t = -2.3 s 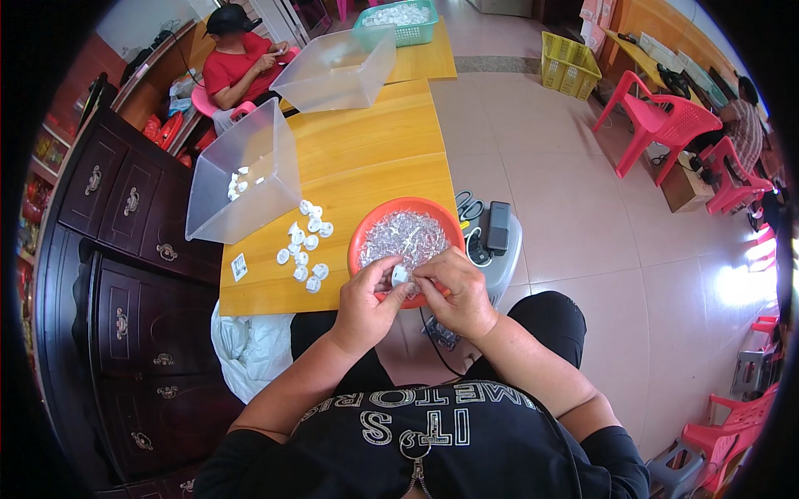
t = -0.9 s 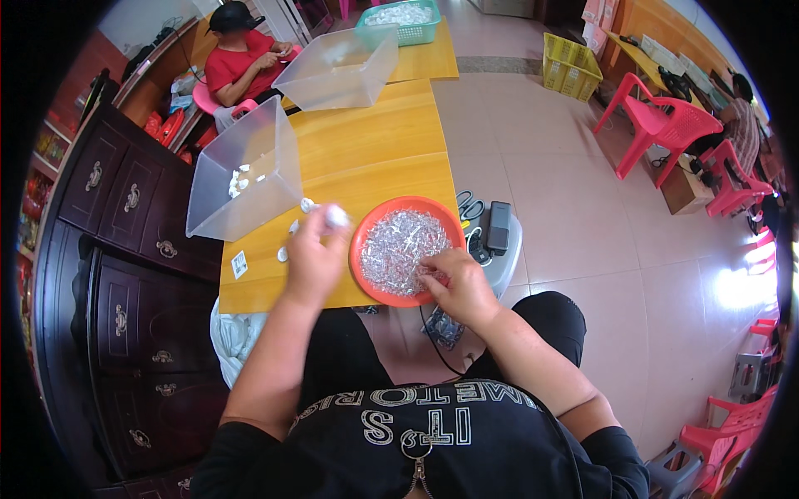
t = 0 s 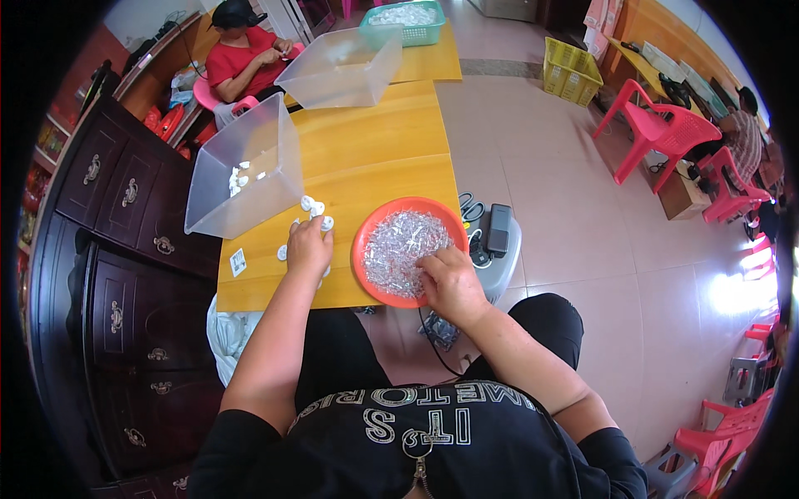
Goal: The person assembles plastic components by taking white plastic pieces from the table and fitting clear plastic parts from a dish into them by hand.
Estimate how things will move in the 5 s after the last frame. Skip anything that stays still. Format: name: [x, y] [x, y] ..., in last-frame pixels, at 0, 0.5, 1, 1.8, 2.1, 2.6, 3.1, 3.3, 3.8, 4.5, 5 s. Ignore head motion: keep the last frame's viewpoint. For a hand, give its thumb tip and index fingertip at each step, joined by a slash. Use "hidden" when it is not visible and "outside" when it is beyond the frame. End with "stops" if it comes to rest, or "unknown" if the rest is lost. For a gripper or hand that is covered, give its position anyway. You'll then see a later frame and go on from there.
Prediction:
white round plastic piece: [326, 223] [338, 216] [412, 263] [408, 266] [404, 265] [402, 267] [404, 263] [407, 265] stops
small clear plastic part: hidden [436, 246] [434, 258] [423, 267] [422, 268] stops
left hand: [330, 233]/[323, 220] [342, 227]/[335, 213] [406, 272]/[407, 251] [407, 279]/[408, 254] [403, 277]/[399, 257] [401, 277]/[398, 259] [398, 272]/[394, 253] [399, 274]/[395, 255] [405, 278]/[397, 260] stops
right hand: [428, 276]/[423, 269] [438, 252]/[435, 246] [439, 263]/[437, 256] [429, 273]/[425, 264] [426, 276]/[425, 268] stops

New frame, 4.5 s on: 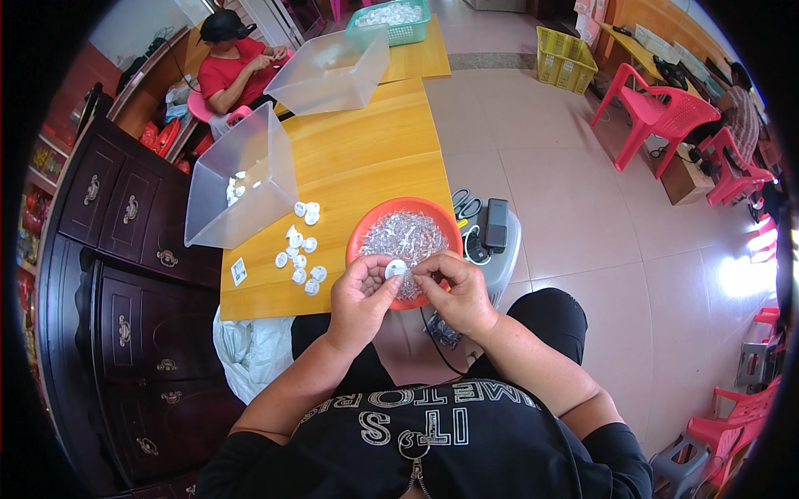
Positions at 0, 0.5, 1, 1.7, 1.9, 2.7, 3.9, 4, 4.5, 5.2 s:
white round plastic piece: [310, 245] [310, 245] [310, 245] [310, 245] [310, 245] [310, 245] hidden hidden [316, 246] [386, 262]
left hand: [397, 278]/[392, 260] [400, 279]/[391, 262] [401, 283]/[391, 262] [403, 286]/[393, 266] [403, 286]/[396, 266] [399, 289]/[400, 267] [312, 245]/[309, 237] [317, 243]/[314, 237] [315, 247]/[315, 236] [389, 273]/[391, 248]
right hand: [418, 278]/[419, 274] [419, 278]/[419, 272] [421, 281]/[421, 275] [420, 286]/[417, 279] [418, 286]/[417, 279] [412, 288]/[422, 285] [415, 273]/[418, 272] [419, 267]/[421, 265] [427, 256]/[427, 253] [424, 269]/[420, 259]

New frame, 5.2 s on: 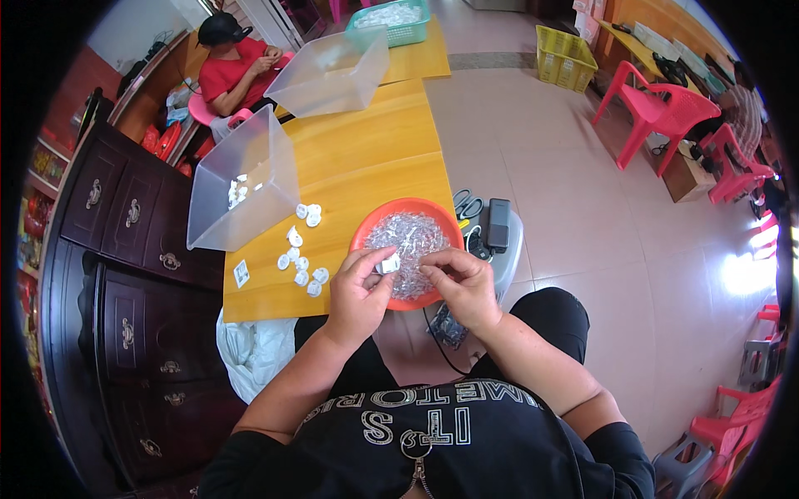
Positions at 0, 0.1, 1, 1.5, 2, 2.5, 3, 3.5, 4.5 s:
white round plastic piece: [388, 263] [391, 266] [396, 273] stops
small clear plastic part: [418, 263] [416, 266] [409, 273] [409, 272] [411, 272] [411, 271] [413, 271] [412, 272] [411, 279]
left hand: [392, 275]/[393, 249] [395, 278]/[397, 251] [399, 286]/[402, 256] [395, 286]/[400, 258] [399, 287]/[400, 257] [402, 287]/[401, 259] [403, 288]/[402, 259] [402, 288]/[402, 259] [394, 287]/[400, 261]
right hand: [427, 269]/[423, 260] [424, 273]/[420, 265] [418, 277]/[416, 271] [418, 277]/[416, 271] [419, 277]/[418, 272] [420, 276]/[419, 271] [421, 276]/[420, 271] [420, 276]/[419, 271] [416, 283]/[418, 277]

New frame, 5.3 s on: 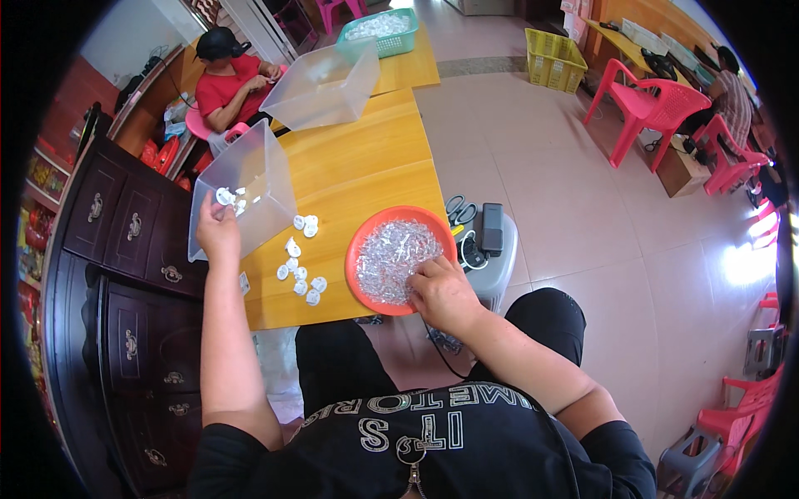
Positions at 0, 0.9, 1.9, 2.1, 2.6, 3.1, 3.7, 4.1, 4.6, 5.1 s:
white round plastic piece: [318, 284] hidden [387, 270] [390, 273] [382, 275] [381, 275] [389, 279] stops
small clear plastic part: hidden [426, 251] [411, 271] [408, 273] stops
left hand: [228, 204]/[215, 192] [323, 273]/[316, 269] [392, 280]/[385, 257] [394, 284]/[389, 257] [389, 285]/[386, 262] [391, 280]/[381, 256] [401, 287]/[393, 264] stops
right hand: [417, 293]/[416, 284] [428, 257]/[427, 249] [413, 276]/[414, 278] [415, 276]/[414, 273] [413, 282]/[413, 277] stops

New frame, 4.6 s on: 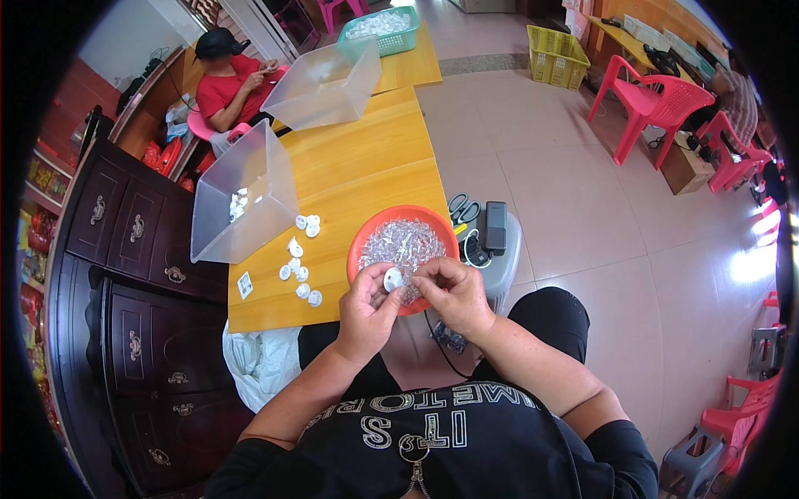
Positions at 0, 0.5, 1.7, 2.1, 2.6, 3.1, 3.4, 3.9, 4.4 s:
white round plastic piece: [393, 279] [395, 281] [399, 282] [220, 199] hidden hidden hidden hidden hidden
white round plastic piece: [296, 249] [296, 249] [296, 249] [296, 249] [295, 252] [358, 254] [405, 283] [402, 285] [391, 274]
small clear plastic part: hidden hidden hidden hidden hidden [421, 250] [420, 254] [410, 272] [421, 263]
left hand: [401, 291]/[392, 265] [401, 292]/[392, 266] [398, 295]/[397, 268] [220, 195]/[202, 193] [301, 252]/[293, 249] [358, 256]/[363, 246] [416, 281]/[418, 279] [414, 284]/[415, 279] [391, 273]/[393, 262]
right hand: [416, 280]/[418, 280] [416, 282]/[419, 280] [408, 291]/[415, 286] [417, 292]/[417, 284] [417, 280]/[415, 274] [424, 259]/[424, 250] [421, 264]/[423, 255] [416, 275]/[413, 272] [424, 265]/[425, 267]

